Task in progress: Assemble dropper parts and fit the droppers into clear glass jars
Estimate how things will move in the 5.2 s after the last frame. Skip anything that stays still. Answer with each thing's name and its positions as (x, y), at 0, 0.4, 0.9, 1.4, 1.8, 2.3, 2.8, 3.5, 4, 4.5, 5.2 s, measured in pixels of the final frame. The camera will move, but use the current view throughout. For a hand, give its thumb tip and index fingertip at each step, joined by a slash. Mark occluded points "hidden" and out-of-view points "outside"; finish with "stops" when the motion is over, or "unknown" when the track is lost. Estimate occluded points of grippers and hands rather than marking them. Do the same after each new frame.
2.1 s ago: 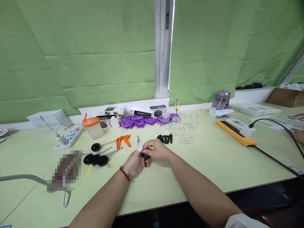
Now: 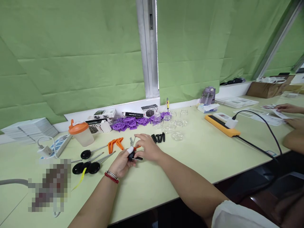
black round pump head with orange lever and tube: (132, 155) (128, 155) (127, 155) (122, 151) stops
black plastic nozzle tube: (163, 137) (163, 134) (164, 133) (143, 145) (138, 151) (136, 153) stops
left hand: (134, 147)/(136, 150) (132, 146)/(130, 149) (132, 148)/(129, 149) (126, 145)/(124, 145) (127, 145)/(126, 144) (129, 145)/(127, 144) (132, 153)/(127, 146) (132, 155)/(127, 145) (132, 154)/(126, 146) stops
right hand: (135, 153)/(137, 148) (163, 139)/(163, 137) (164, 138)/(164, 136) (144, 147)/(145, 147) (140, 153)/(140, 152) (139, 154)/(139, 153) stops

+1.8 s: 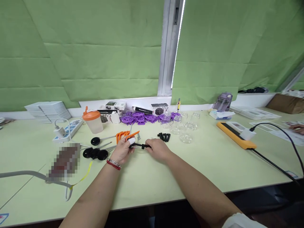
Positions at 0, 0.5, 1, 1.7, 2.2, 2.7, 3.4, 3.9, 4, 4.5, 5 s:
black round pump head with orange lever and tube: (132, 144) (131, 143) (131, 143) (131, 143) (131, 143) (131, 143) (131, 143) (130, 144) (130, 142) (132, 135) (134, 134)
left hand: (137, 138)/(135, 138) (138, 139)/(136, 138) (140, 147)/(136, 139) (140, 149)/(135, 139) (140, 148)/(135, 139) (139, 148)/(135, 139) (138, 149)/(134, 141) (134, 140)/(130, 134) (131, 136)/(128, 134) (138, 140)/(133, 131) (145, 152)/(134, 127)
right hand: (147, 148)/(147, 147) (146, 149)/(146, 148) (146, 149)/(146, 149) (147, 149)/(146, 148) (146, 149)/(145, 149) (146, 149)/(145, 149) (145, 150)/(145, 150) (144, 150)/(143, 150) (142, 150)/(142, 150) (139, 150)/(140, 150) (141, 146)/(143, 149)

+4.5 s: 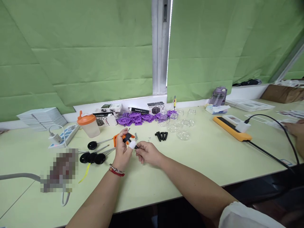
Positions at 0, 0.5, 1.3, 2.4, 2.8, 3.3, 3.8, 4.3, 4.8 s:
black round pump head with orange lever and tube: (127, 137) (130, 135) (133, 136) (135, 141) (136, 147) (134, 152) stops
left hand: (134, 141)/(128, 133) (143, 153)/(129, 129) (143, 155)/(133, 130) (145, 155)/(137, 135) (142, 153)/(138, 139) (135, 143)/(138, 144) (135, 142)/(139, 144) (135, 141)/(139, 143) (137, 140)/(142, 143)
right hand: (136, 151)/(137, 151) (137, 147)/(140, 150) (136, 148)/(139, 153) (137, 149)/(140, 154) (155, 135)/(152, 136) (149, 142)/(149, 143) (150, 142)/(150, 143) (150, 143)/(150, 145) (140, 146)/(139, 144)

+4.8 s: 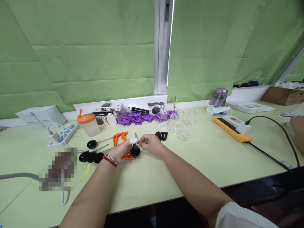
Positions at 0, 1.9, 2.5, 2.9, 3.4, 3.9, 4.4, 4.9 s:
left hand: (137, 140)/(142, 142) (138, 141)/(139, 148) (139, 143)/(140, 147) (139, 144)/(141, 146) stops
right hand: (140, 145)/(139, 144) (136, 149)/(136, 146) stops

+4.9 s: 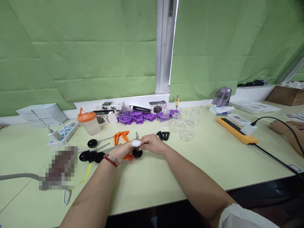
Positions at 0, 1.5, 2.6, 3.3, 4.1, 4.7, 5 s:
right hand: (138, 150)/(138, 148) (140, 142)/(140, 143) (137, 149)/(139, 146) stops

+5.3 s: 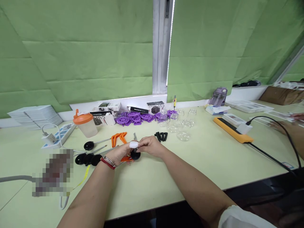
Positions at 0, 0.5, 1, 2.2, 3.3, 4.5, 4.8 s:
black round pump head with orange lever and tube: (135, 155) (139, 155) (139, 155) (139, 155) (138, 155) (137, 153) (133, 141)
left hand: (138, 145)/(142, 146) (142, 151)/(143, 149) (141, 150)/(142, 149) (141, 149)/(141, 150) (141, 148)/(143, 149) (139, 142)/(144, 148) (141, 147)/(138, 136)
right hand: (136, 152)/(136, 149) (140, 154)/(140, 150) (141, 153)/(139, 151) (140, 154)/(141, 150) (140, 154)/(142, 151) (138, 152)/(142, 147) (140, 142)/(139, 152)

